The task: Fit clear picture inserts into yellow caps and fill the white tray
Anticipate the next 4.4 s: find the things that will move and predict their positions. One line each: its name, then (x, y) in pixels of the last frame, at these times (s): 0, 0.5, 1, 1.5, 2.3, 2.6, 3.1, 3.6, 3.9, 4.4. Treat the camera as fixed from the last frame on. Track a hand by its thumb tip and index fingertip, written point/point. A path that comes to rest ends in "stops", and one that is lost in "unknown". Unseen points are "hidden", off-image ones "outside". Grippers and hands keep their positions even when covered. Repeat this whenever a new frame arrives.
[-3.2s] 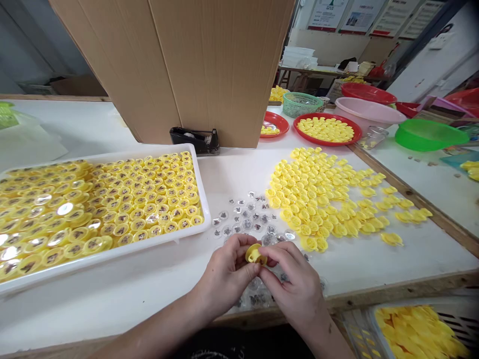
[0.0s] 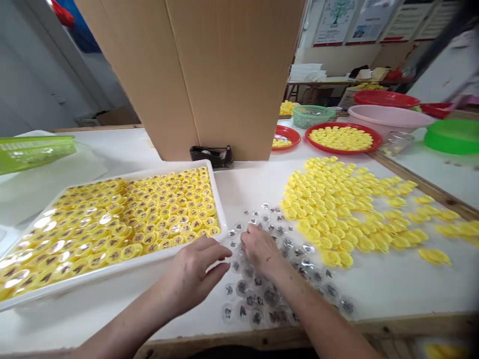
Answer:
yellow cap: hidden hidden hidden (305, 254) (282, 270) (283, 265) (283, 268) (284, 272) (283, 269) (276, 266)
clear picture insert: hidden (306, 261) (356, 286) (326, 263) (282, 267) (285, 264) (285, 267) (286, 273) (286, 270) (278, 267)
left hand: (226, 260)/(232, 257) (306, 246)/(314, 244) (337, 265)/(340, 262) (322, 259)/(307, 249) (288, 260)/(290, 261) (286, 256)/(283, 258) (286, 265)/(285, 260) (288, 270)/(282, 264) (287, 267)/(282, 262) (285, 267)/(282, 258)
right hand: (245, 242)/(244, 247) (308, 261)/(300, 262) (364, 284)/(357, 284) (334, 267)/(327, 263) (291, 272)/(282, 260) (295, 269)/(287, 258) (292, 273)/(281, 259) (293, 277)/(280, 266) (295, 273)/(281, 262) (287, 272)/(276, 264)

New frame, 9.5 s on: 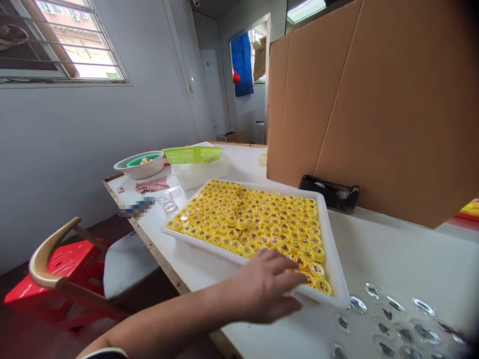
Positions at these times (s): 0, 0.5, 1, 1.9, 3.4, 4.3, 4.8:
left hand: (301, 313)/(306, 281) outside outside outside outside outside outside

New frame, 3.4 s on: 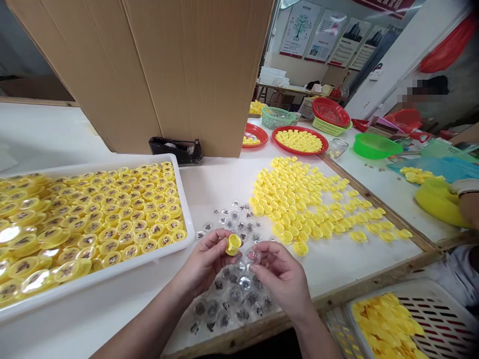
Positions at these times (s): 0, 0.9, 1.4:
yellow cap: (233, 244) (235, 259) (236, 263)
clear picture insert: (251, 257) (239, 259) (237, 263)
left hand: (228, 240)/(232, 237) (235, 245)/(247, 250) (236, 249)/(248, 253)
right hand: (253, 266)/(257, 250) (246, 265)/(238, 249) (249, 268)/(234, 257)

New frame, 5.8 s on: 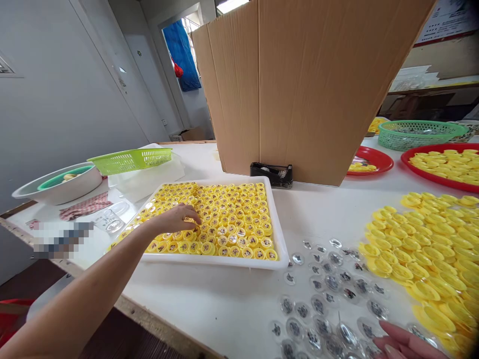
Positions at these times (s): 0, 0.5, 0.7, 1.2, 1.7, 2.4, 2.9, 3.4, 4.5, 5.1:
yellow cap: hidden hidden hidden hidden hidden (426, 312) (375, 327) (391, 352) (374, 349) (373, 346)
clear picture insert: hidden hidden hidden hidden (401, 346) outside (387, 329) (397, 353) (382, 354) (379, 351)
left hand: (195, 226)/(200, 227) (203, 240)/(210, 238) (205, 242)/(212, 243) (318, 304)/(319, 298) (424, 321)/(437, 306) (431, 329)/(437, 318) (383, 347)/(375, 321) outside outside/(392, 348) (361, 344)/(385, 343)

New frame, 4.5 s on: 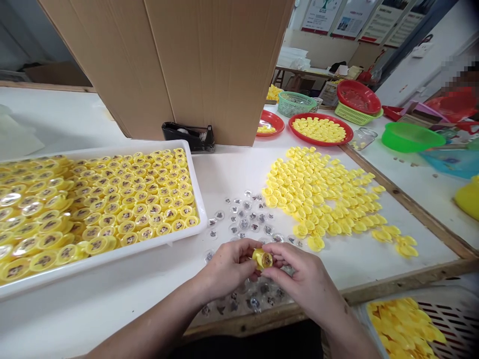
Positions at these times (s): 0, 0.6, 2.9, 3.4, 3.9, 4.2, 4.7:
yellow cap: (262, 259) (261, 258) (63, 167) hidden hidden hidden hidden
clear picture insert: (266, 260) (264, 259) (63, 167) hidden hidden hidden hidden
left hand: (263, 266)/(271, 253) (255, 261)/(268, 252) (72, 164)/(71, 164) unknown

